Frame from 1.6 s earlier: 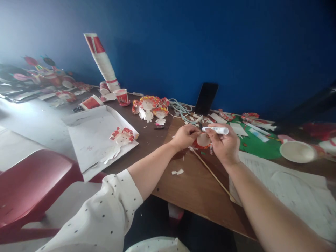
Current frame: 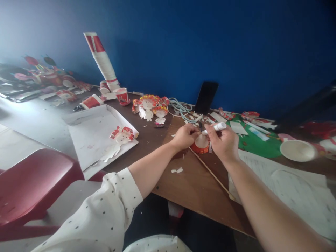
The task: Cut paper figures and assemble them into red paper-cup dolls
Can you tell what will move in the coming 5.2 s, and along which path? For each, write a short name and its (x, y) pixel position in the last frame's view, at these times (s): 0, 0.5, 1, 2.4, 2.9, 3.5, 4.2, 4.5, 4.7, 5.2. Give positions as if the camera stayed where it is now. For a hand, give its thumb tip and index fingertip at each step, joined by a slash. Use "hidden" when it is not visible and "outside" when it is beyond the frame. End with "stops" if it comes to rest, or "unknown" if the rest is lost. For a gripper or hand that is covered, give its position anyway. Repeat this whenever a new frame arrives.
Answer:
white glue stick: (215, 128) (228, 124) hidden (240, 139) stops
paper doll head with red and yellow hair: (201, 142) (200, 138) (193, 123) (192, 123) (197, 125) (198, 127) (198, 130) (199, 133) (200, 134) (201, 137)
white paper doll body with red back: (191, 144) (191, 144) (191, 144) (204, 130) (213, 116) (220, 126) (208, 122) (205, 122) stops
left hand: (199, 132)/(198, 135) (196, 128)/(196, 131) (186, 120)/(188, 122) (187, 120)/(189, 122) (191, 123)/(193, 123) (194, 126)/(196, 126) (195, 126)/(197, 127) (196, 128)/(198, 131) stops
right hand: (207, 126)/(208, 128) (224, 118)/(217, 125) (232, 134)/(227, 130) (209, 132)/(203, 127) (213, 123)/(217, 120) (217, 126)/(217, 123) (209, 125)/(216, 125) (206, 126)/(209, 124) (206, 126)/(206, 127) (206, 126)/(205, 129)

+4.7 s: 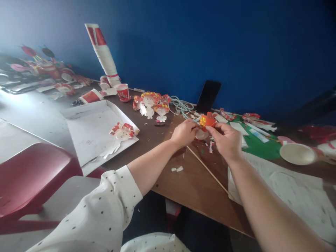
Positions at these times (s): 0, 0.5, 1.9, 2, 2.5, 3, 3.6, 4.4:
left hand: (198, 128)/(200, 130) (199, 127)/(200, 131) (202, 131)/(194, 134) (202, 131)/(194, 134) (203, 129)/(199, 129) (203, 126)/(198, 128) (204, 127)/(199, 129) (201, 132)/(198, 131)
right hand: (208, 126)/(208, 126) (208, 126)/(207, 128) (203, 130)/(203, 128) stops

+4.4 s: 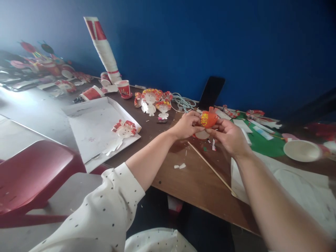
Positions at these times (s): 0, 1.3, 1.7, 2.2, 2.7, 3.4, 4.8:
paper doll head with red and yellow hair: (202, 134) (212, 123) (214, 122) (210, 125) (207, 125) stops
white paper doll body with red back: (208, 118) (214, 140) (204, 142) (203, 143) (201, 142) stops
left hand: (204, 129)/(201, 129) (205, 131)/(208, 132) (200, 127)/(214, 126) (205, 138)/(197, 138) (202, 137)/(197, 140) (202, 138)/(198, 140) (199, 137)/(197, 137)
right hand: (207, 129)/(208, 122) (236, 115)/(215, 118) (232, 117)/(217, 118) (221, 119)/(214, 120) (215, 124)/(210, 121) (215, 124)/(210, 120) (217, 120)/(210, 122)

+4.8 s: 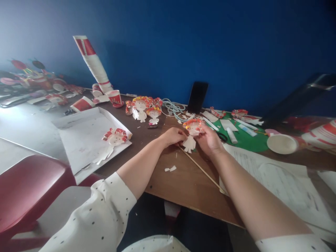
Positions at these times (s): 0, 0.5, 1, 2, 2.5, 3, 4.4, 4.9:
white marker with green end: (211, 125) (211, 125) (206, 122) (217, 126) (220, 131) (210, 125) (197, 128) (196, 129)
left hand: (188, 139)/(186, 140) (187, 140)/(186, 141) (186, 140)/(186, 141) (187, 140)/(185, 142) (184, 138)/(184, 141) (186, 153)/(188, 154) (185, 157)/(185, 159) (186, 158)/(185, 160)
right hand: (201, 122)/(196, 124) (212, 119)/(210, 118) (210, 127)/(212, 126) (222, 123)/(224, 125) (226, 123)/(219, 128) (201, 135)/(201, 132) (194, 138)/(194, 137) (193, 138)/(193, 137)

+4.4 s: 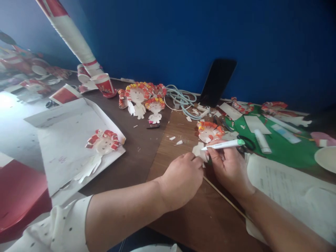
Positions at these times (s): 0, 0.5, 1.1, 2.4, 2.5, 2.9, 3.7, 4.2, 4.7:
white marker with green end: (223, 145) (221, 145) (218, 145) (233, 142) (231, 141) (224, 143) (219, 143) stops
left hand: (196, 175)/(196, 176) (197, 176)/(196, 176) (198, 175)/(196, 176) (198, 174)/(200, 170) (197, 173)/(199, 171) (196, 174)/(198, 172) stops
right hand: (211, 149)/(210, 145) (209, 149)/(209, 146) (207, 149)/(206, 145) (217, 145)/(217, 140) (215, 144)/(215, 140) (209, 146)/(209, 141) (206, 146)/(205, 142) stops

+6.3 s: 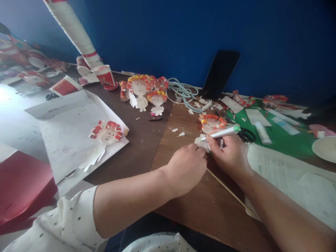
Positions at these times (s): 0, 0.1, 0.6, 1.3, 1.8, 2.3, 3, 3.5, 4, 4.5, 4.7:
white marker with green end: (221, 133) (221, 133) (221, 133) (222, 133) (232, 133) (226, 133) (226, 133) (224, 133) stops
right hand: (208, 137)/(209, 135) (208, 137)/(209, 135) (208, 137)/(210, 136) (208, 138)/(210, 136) (214, 136)/(215, 133) (210, 137)/(213, 136) (211, 137)/(213, 135) (210, 138)/(212, 136) stops

